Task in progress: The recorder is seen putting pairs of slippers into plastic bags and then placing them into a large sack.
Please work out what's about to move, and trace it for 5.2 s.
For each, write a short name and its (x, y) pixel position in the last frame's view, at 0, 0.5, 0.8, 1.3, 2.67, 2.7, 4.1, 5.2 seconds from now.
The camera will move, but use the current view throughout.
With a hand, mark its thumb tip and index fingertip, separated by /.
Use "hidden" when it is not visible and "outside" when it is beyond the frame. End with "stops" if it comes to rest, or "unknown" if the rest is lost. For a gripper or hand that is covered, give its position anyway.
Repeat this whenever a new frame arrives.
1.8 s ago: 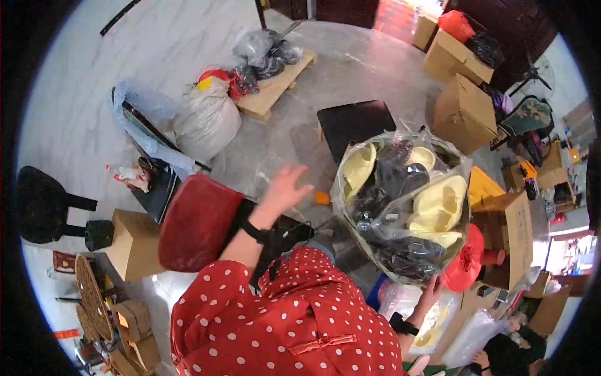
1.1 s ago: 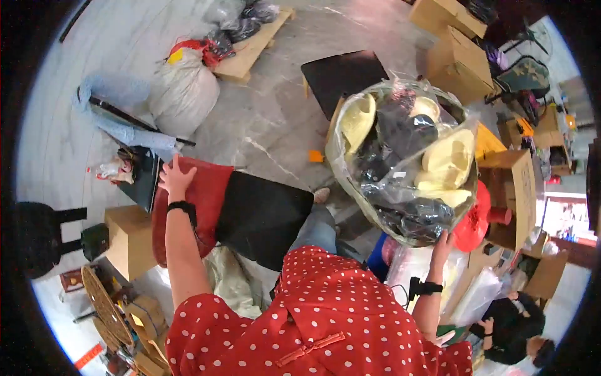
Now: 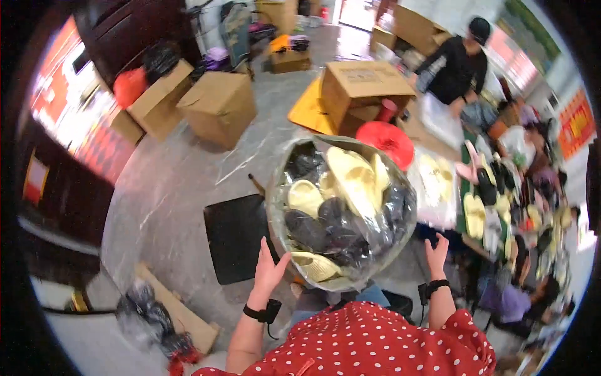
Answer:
large sack full of bagged slippers: (340, 211) (340, 211) (340, 211) (340, 211) (336, 217) (334, 217) (333, 286) (355, 371)
chair with red back and black seat: (396, 306) (396, 306) (396, 306) (373, 362) (433, 280) stops
left hand: (290, 257)/(264, 242) (290, 256)/(271, 232) (298, 254)/(285, 228) (297, 243)/(281, 219) (282, 189)/(270, 184) (281, 188)/(272, 185) (306, 227)/(312, 220) (367, 357)/(378, 350)
right hand: (428, 241)/(438, 234) (413, 297)/(421, 295) outside outside (393, 243)/(399, 242) (392, 243)/(398, 242) (351, 363)/(350, 358) outside

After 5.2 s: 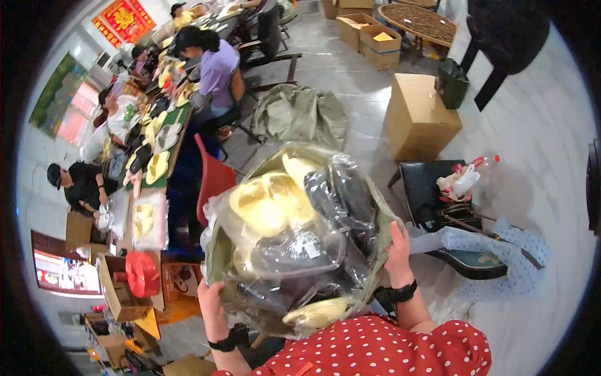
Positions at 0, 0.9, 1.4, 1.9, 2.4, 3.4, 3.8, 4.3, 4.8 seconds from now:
large sack full of bagged slippers: (296, 240) (361, 119) (397, 113) (392, 116) (390, 117) (383, 119) stops
empty green woven sack: (300, 115) (300, 115) (300, 115) (300, 115) (300, 115) (300, 115) (300, 115) (295, 122) (276, 110)
left hand: (220, 283)/(218, 271) (299, 95)/(303, 92) (362, 70)/(363, 68) (379, 86)/(373, 87) (359, 76)/(361, 73) (302, 142)/(299, 144) (266, 174)/(263, 175) (276, 205)/(274, 205) (268, 171)/(273, 182)
right hand: (392, 223)/(385, 217) (441, 133)/(438, 132) (459, 116)/(461, 125) (434, 80)/(453, 77) (379, 111)/(384, 95) (375, 84)/(375, 72) (308, 146)/(310, 144) (314, 154)/(317, 153) (306, 140)/(298, 139)

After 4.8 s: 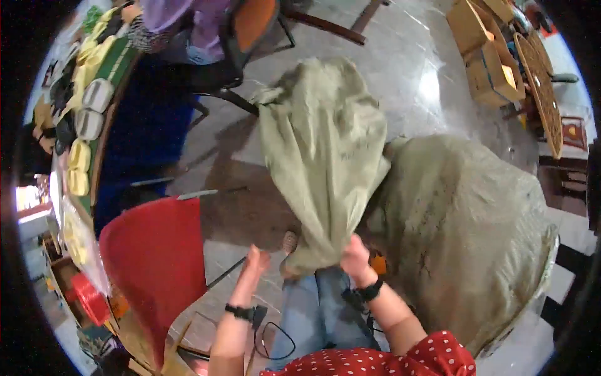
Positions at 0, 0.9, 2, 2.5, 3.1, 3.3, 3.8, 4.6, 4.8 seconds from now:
empty green woven sack: (321, 160) (292, 361) (172, 368) (170, 353) (139, 355) (141, 361) (145, 371) (156, 342) (148, 326)
left hand: (254, 248)/(257, 246) outside outside outside outside unknown
right hand: (344, 250)/(331, 232) (339, 294)/(341, 292) unknown

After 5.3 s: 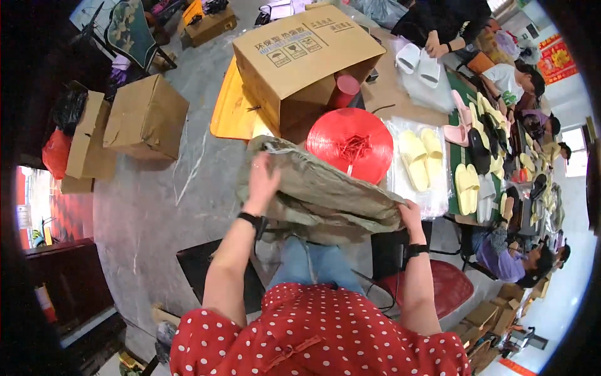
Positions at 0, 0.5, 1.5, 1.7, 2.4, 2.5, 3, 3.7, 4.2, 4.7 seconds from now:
empty green woven sack: (324, 193) (284, 199) (280, 190) (279, 192) (285, 191) (285, 191) (286, 187) (300, 222) (310, 230) (297, 226)
black stand with wooden poles: (216, 277) (216, 277) (216, 277) (216, 277) (216, 277) (216, 277) (225, 278) (238, 279) (252, 295) (252, 295)
left hand: (283, 169)/(270, 152) (317, 198)/(303, 177) (287, 150)/(295, 142) (269, 174)/(275, 170) (258, 293)/(247, 287) (259, 316)/(243, 311) (259, 342)/(243, 341) (275, 319)/(278, 326) (268, 267)/(264, 268) (235, 234)/(230, 222)
right hand: (399, 206)/(399, 203) (337, 187)/(344, 153) (326, 186)/(331, 154) (325, 193)/(329, 166) (322, 254)/(317, 251) (322, 253)/(317, 249) (311, 238)/(308, 224) (307, 277)/(303, 268) (305, 291)/(298, 282) (299, 303)/(294, 290)

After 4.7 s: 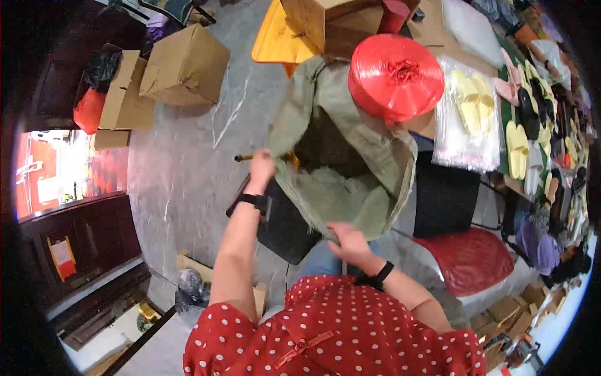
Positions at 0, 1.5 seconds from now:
empty green woven sack: (338, 155) (318, 161)
left hand: (269, 163)/(266, 151) (235, 157)/(235, 152)
right hand: (331, 242)/(327, 226) (334, 243)/(344, 227)

